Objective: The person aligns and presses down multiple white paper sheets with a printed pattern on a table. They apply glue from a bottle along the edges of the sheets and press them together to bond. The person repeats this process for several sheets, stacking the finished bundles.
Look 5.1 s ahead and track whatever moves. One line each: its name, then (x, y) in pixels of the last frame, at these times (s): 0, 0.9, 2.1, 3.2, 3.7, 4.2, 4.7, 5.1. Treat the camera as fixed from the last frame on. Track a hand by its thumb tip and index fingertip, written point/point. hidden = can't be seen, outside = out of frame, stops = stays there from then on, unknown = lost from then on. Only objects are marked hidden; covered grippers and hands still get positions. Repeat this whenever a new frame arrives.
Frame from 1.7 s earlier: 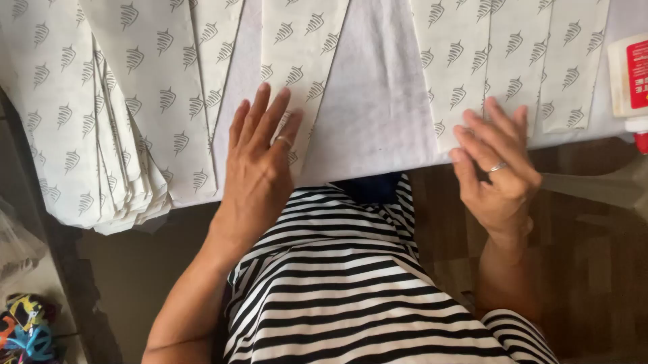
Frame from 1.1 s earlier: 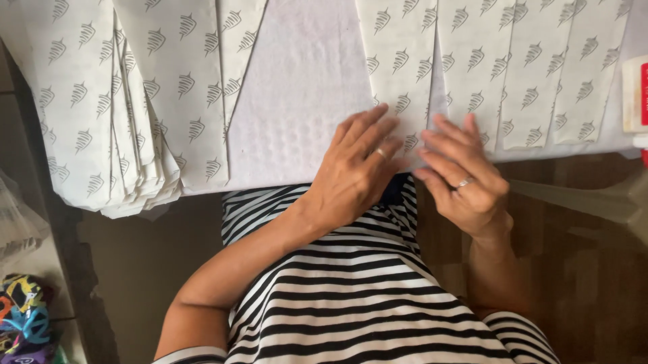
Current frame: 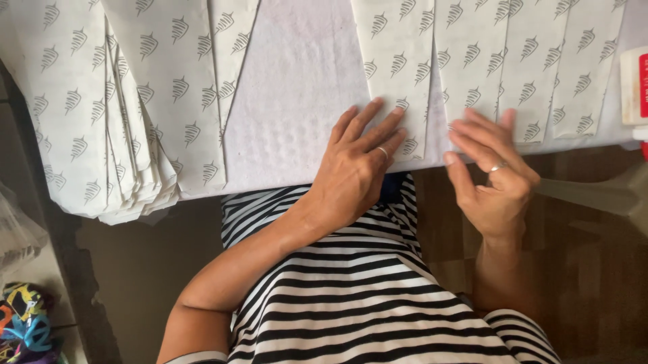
white patterned paper sheet: (232, 40) (280, 41) (339, 72) (339, 76) (341, 79) (341, 71) (356, 68) (353, 70)
left hand: (387, 155)/(403, 130) (257, 130)/(292, 81) (319, 160)/(331, 138) (348, 168)/(343, 168) (339, 161)/(341, 157) (332, 161)/(351, 138) (349, 161)/(370, 135) (332, 164)/(346, 134)
right hand: (449, 145)/(449, 138) (408, 145)/(403, 134) (355, 167)/(355, 154) (359, 165)/(364, 167) (357, 158)/(368, 159) (379, 160)/(365, 149) (417, 149)/(421, 131) (371, 154)/(371, 144)

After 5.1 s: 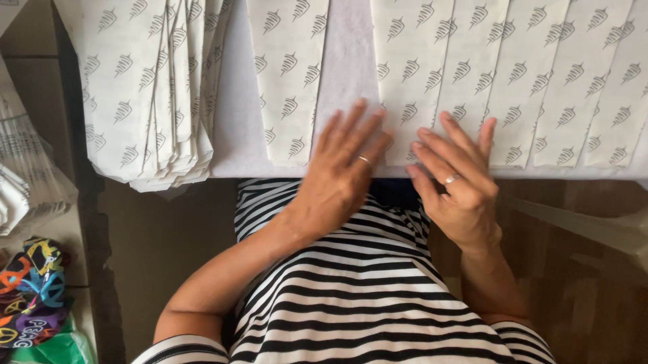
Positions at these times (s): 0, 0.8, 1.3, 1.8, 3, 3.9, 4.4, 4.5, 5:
white patterned paper sheet: (289, 71) (351, 74) (350, 78) (348, 71) (362, 69) stops
white patterned paper sheet: hidden hidden hidden hidden hidden (223, 67) (136, 76) (140, 75) (234, 82)
left hand: (368, 162)/(390, 134) (353, 155)/(345, 145) (343, 172)/(344, 164) (276, 160)/(309, 134) (277, 103)/(266, 81) (193, 31)/(198, 39) (71, 25)/(49, 89) (95, 40)/(69, 99) (206, 83)/(166, 48)
right hand: (409, 158)/(412, 148) (395, 160)/(393, 149) (356, 163)/(362, 169) (360, 158)/(361, 165) (365, 161)/(349, 157) (302, 179)/(298, 154) stops

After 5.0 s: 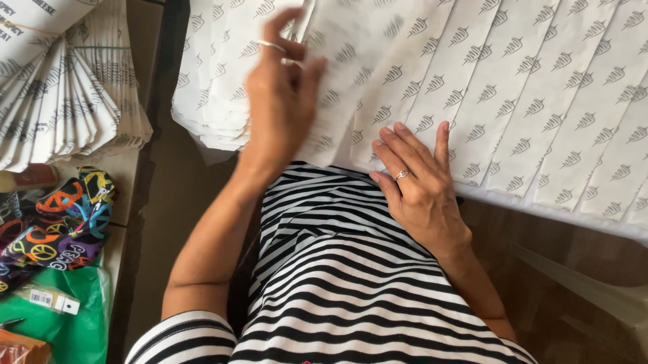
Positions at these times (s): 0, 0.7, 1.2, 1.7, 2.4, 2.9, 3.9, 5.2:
white patterned paper sheet: (339, 66) (337, 68) (334, 67) (334, 67) (336, 65) (340, 67) (353, 36) (353, 36)
left hand: (314, 60)/(297, 20) (325, 138)/(337, 115) (361, 168)/(364, 161) (358, 150)/(359, 151) (308, 151)/(306, 143) (307, 138)/(307, 139) (560, 190)/(602, 191) (614, 214)/(624, 203)
right hand: (369, 168)/(372, 144) (370, 167)/(378, 143) (369, 170)/(378, 165) (376, 157)/(385, 162) (319, 156)/(328, 151) (328, 144)/(337, 151) outside outside

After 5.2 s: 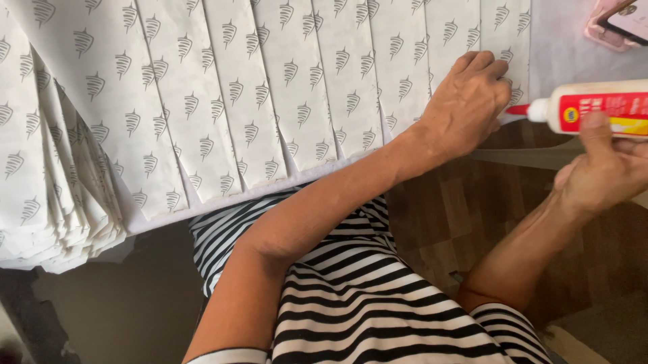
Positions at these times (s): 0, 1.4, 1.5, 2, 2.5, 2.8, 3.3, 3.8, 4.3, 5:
white glue bottle with red label: (599, 109) (600, 112) (584, 111) (591, 123) (541, 121) (572, 123) (548, 119) (548, 122) (480, 128) (496, 126)
left hand: (489, 117)/(487, 106) (481, 101)/(490, 104) (483, 101)/(490, 104) (427, 97)/(439, 110) (449, 138)/(443, 114) (458, 126)/(441, 116) (433, 111)/(440, 115) (391, 119)/(390, 136) (409, 154)/(394, 133) (382, 129)/(395, 129)
right hand: (594, 105)/(619, 114) (595, 110)/(610, 125) (581, 107)/(611, 113) (596, 122)/(626, 117) (526, 124)/(563, 126) (562, 121)/(605, 118) (537, 123)/(587, 118) (538, 125)/(576, 112) (472, 134)/(521, 129) (488, 132)/(524, 130)

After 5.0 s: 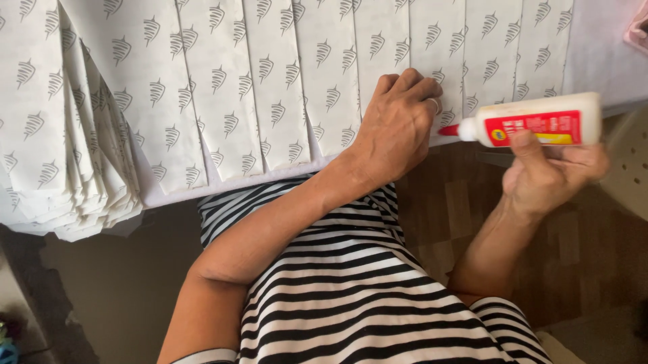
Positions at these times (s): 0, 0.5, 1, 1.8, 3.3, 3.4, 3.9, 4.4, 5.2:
white glue bottle with red label: (530, 123) (554, 126) (455, 125) (469, 126) (427, 124) (415, 128) (445, 124) (434, 126) (358, 137)
left hand: (412, 119)/(426, 119) (385, 109)/(386, 124) (377, 154)/(375, 135) (361, 139)/(374, 137) (340, 164)/(326, 140) (339, 169)/(323, 144) (335, 153)/(328, 137) (308, 146)/(324, 146) (288, 182)/(272, 157)
right hand: (521, 130)/(559, 130) (541, 131)/(568, 126) (451, 138)/(507, 132) (467, 135)/(517, 130) (421, 134)/(448, 126) (408, 137)/(434, 124) (436, 135)/(469, 119) (431, 137)/(483, 129) (360, 150)/(403, 123)

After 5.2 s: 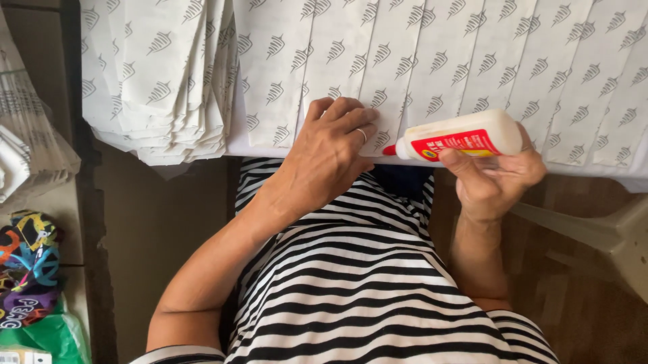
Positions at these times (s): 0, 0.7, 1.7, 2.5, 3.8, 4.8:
white glue bottle with red label: (454, 139) (448, 139) (397, 129) (380, 127) (304, 121) (430, 115)
left hand: (372, 162)/(367, 135) (366, 132)/(376, 133) (322, 158)/(315, 134) (309, 134)/(315, 136) (261, 157)/(255, 131) (241, 142)/(264, 129)
right hand: (450, 151)/(507, 135) (442, 148)/(483, 133) (393, 138)/(416, 127) (378, 141)/(414, 118) (299, 133)/(315, 116) (430, 135)/(447, 107)

